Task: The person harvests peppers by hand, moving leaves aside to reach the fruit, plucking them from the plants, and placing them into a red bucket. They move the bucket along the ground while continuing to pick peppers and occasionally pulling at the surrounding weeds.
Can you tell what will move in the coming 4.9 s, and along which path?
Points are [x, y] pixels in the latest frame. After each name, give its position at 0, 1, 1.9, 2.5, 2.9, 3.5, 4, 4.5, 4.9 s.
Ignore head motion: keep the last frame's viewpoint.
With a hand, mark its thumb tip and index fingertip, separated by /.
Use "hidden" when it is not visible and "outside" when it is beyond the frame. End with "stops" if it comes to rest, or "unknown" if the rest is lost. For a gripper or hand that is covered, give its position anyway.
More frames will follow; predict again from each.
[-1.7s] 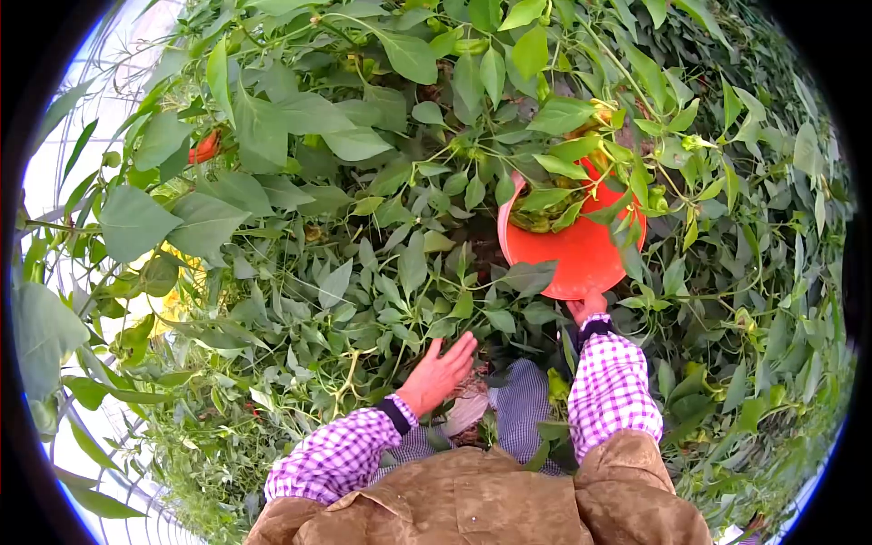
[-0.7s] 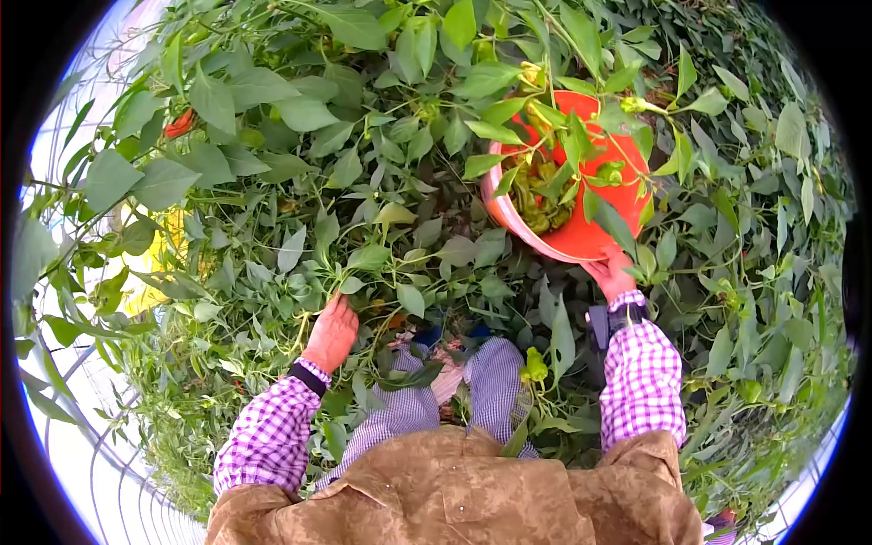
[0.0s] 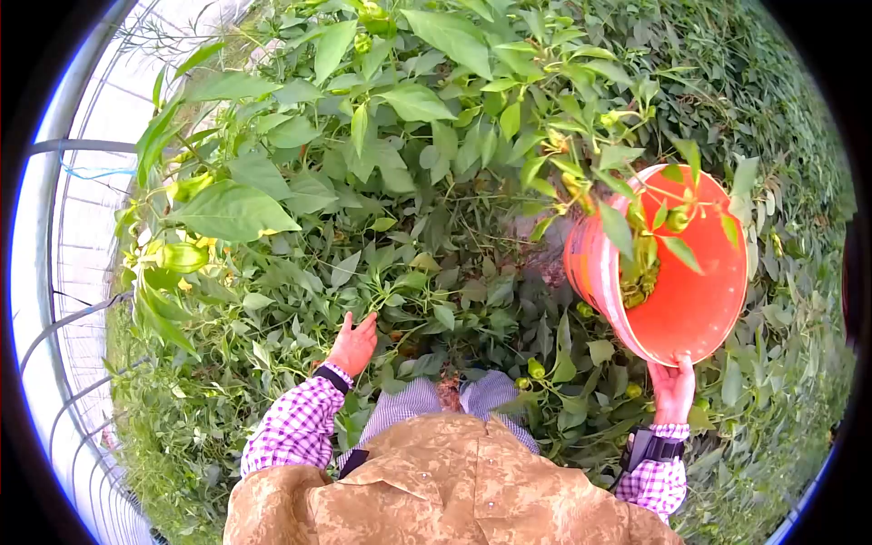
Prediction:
red plastic bucket: [661, 264] [668, 255] [693, 198] [744, 102] [687, 115] [669, 118] [611, 70] stops
left hand: [366, 344]/[372, 330] [364, 294]/[367, 286] [506, 10]/outside outside [393, 19]/[373, 3] [393, 19]/outside [395, 13]/[364, 7] outside [357, 75]/[347, 58]
right hand: [678, 349]/[673, 342] [694, 334]/[686, 335] [737, 280]/[727, 287] [785, 180]/[771, 185] [721, 148]/[712, 153] [649, 144]/[645, 151] outside/[490, 4] [398, 5]/[398, 5] outside

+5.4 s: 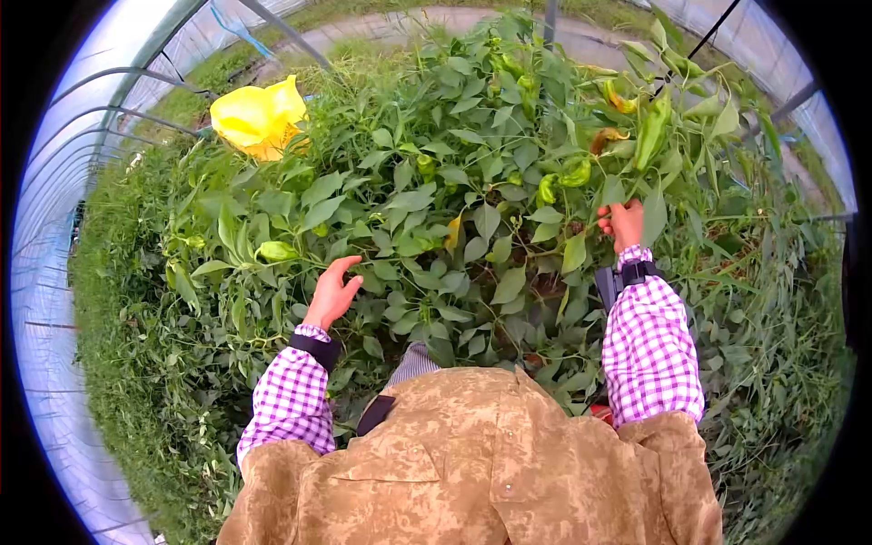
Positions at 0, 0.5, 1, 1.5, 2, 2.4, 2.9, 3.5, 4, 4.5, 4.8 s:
left hand: [360, 276]/[358, 254] [360, 312]/[358, 297] [489, 233]/[493, 222] [410, 243]/[414, 234] [421, 258]/[447, 226] [402, 261]/[417, 221] [429, 251]/[425, 246] [439, 157]/[434, 166] [439, 173]/[437, 161] [510, 206]/[494, 180] [520, 218]/[511, 197]
right hand: [609, 190]/[612, 198] [604, 194]/[600, 197] [603, 200]/[612, 194] [615, 195]/[615, 204] [614, 201]/[619, 207] [626, 212]/[626, 215] [644, 240]/[650, 233] [645, 252]/[659, 247] [647, 254]/[652, 248] [600, 220]/[605, 211] [534, 237]/[569, 196]

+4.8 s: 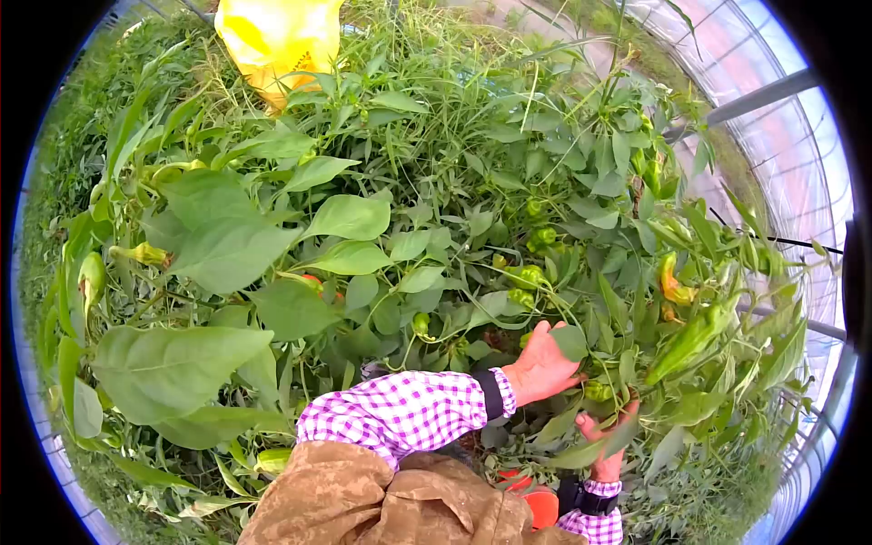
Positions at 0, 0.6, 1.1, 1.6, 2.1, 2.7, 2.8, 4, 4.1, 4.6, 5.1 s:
green pepper: hidden hidden [615, 400] [601, 423] [609, 406] [606, 380] [605, 376] hidden hidden hidden hidden
dark green pepper: hidden hidden hidden hidden hidden [494, 228] [495, 229] [688, 312] [693, 335] [599, 467] hidden
left hand: [571, 373]/[575, 344] [567, 378]/[571, 351] [514, 228]/[510, 221] [514, 188]/[500, 192] [500, 186]/[501, 188] [514, 200]/[516, 209] [513, 204]/[515, 211] [698, 298]/[691, 309] [705, 322]/[699, 331] [679, 322]/[693, 319] [629, 265]/[638, 258]
right hand: [580, 412]/[629, 379] [608, 409]/[610, 391] [629, 386]/[634, 381] [614, 416]/[613, 405] [616, 398]/[625, 397] [620, 370]/[625, 367] [616, 365]/[620, 363] [673, 322]/[665, 302] [681, 348]/[674, 324] [593, 469]/[605, 469] [657, 355]/[656, 350]

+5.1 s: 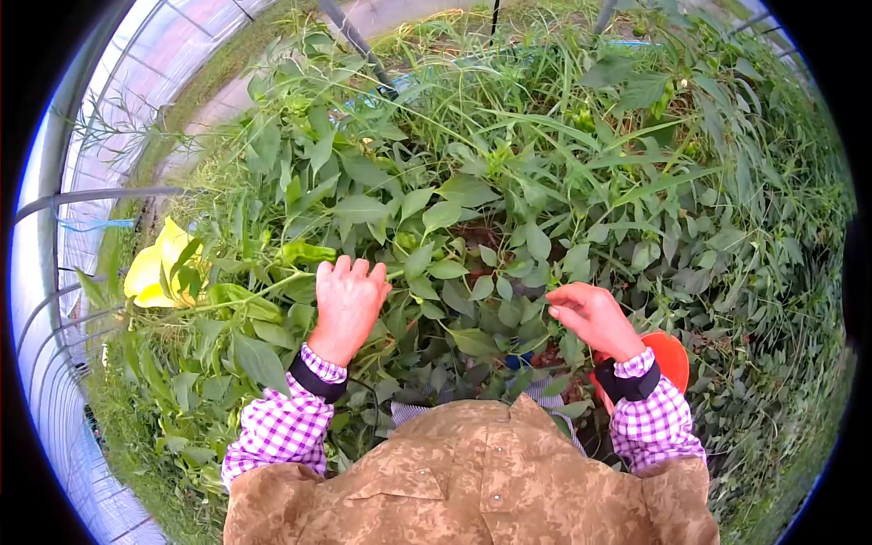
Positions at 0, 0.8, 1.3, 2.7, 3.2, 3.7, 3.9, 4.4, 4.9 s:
green pepper: hidden hidden [381, 298] [659, 348] hidden hidden hidden hidden hidden
left hand: [381, 286]/[378, 265] [393, 350]/[396, 325] [374, 316]/[365, 284] [395, 330]/[394, 321] [318, 332]/[299, 269] unknown
right hand: [557, 307]/[555, 294] [400, 286]/[422, 277] [416, 312]/[415, 305] [665, 376]/[674, 362] [484, 304]/[482, 277] unknown

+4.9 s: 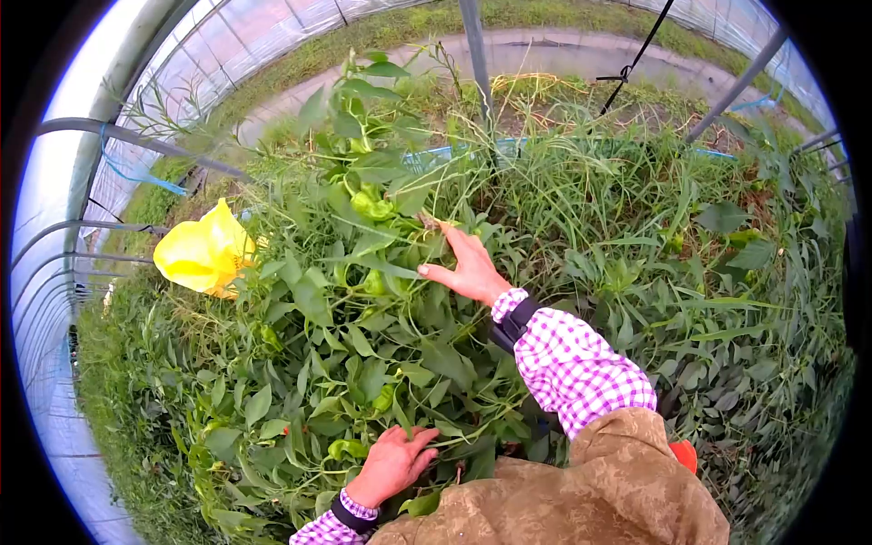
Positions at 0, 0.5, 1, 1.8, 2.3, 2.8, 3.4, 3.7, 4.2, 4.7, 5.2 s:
long green pepper: hidden [486, 236] [486, 236] [486, 236] [476, 246] [462, 260] [435, 301] [429, 300] [421, 299] [414, 299] [502, 288]
long light green pepper: hidden hidden hidden [368, 361] [368, 361] [368, 361] [368, 361] [369, 357] [371, 351] [372, 343] [419, 304]
left hand: [435, 450]/[435, 429] [389, 362]/[387, 331] [391, 388]/[381, 357] [397, 405]/[385, 372] [388, 406]/[383, 377] [391, 403]/[383, 376] [391, 396]/[383, 369] [391, 398]/[382, 374] [392, 397]/[380, 375] [391, 398]/[379, 372] [390, 386]/[376, 353]
right hand: [423, 268]/[441, 223] [416, 377]/[407, 327] [511, 233]/[511, 232] [484, 245]/[479, 229] [480, 250]/[478, 234] [395, 224]/[398, 246] [351, 297]/[352, 297] [356, 356]/[358, 357] [356, 357]/[358, 356] [334, 317]/[347, 315] [411, 241]/[423, 256]

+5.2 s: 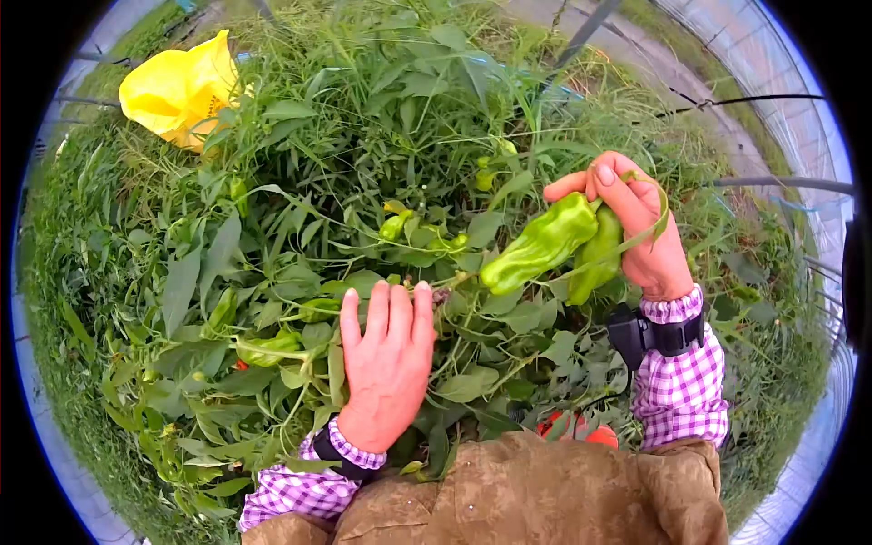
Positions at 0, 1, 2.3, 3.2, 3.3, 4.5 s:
red plastic bucket: [579, 432] [599, 449] [592, 449] stops
left hand: [420, 330]/[421, 283] [536, 454]/[562, 432] [581, 479]/[596, 467] [576, 377]/[569, 386] [574, 338]/[563, 347] [561, 296]/[549, 304]
right hand: [599, 165]/[593, 191] [627, 464]/[626, 464] [582, 385]/[577, 386] [562, 423]/[567, 413] [577, 431]/[585, 415] [535, 505]/[531, 501]

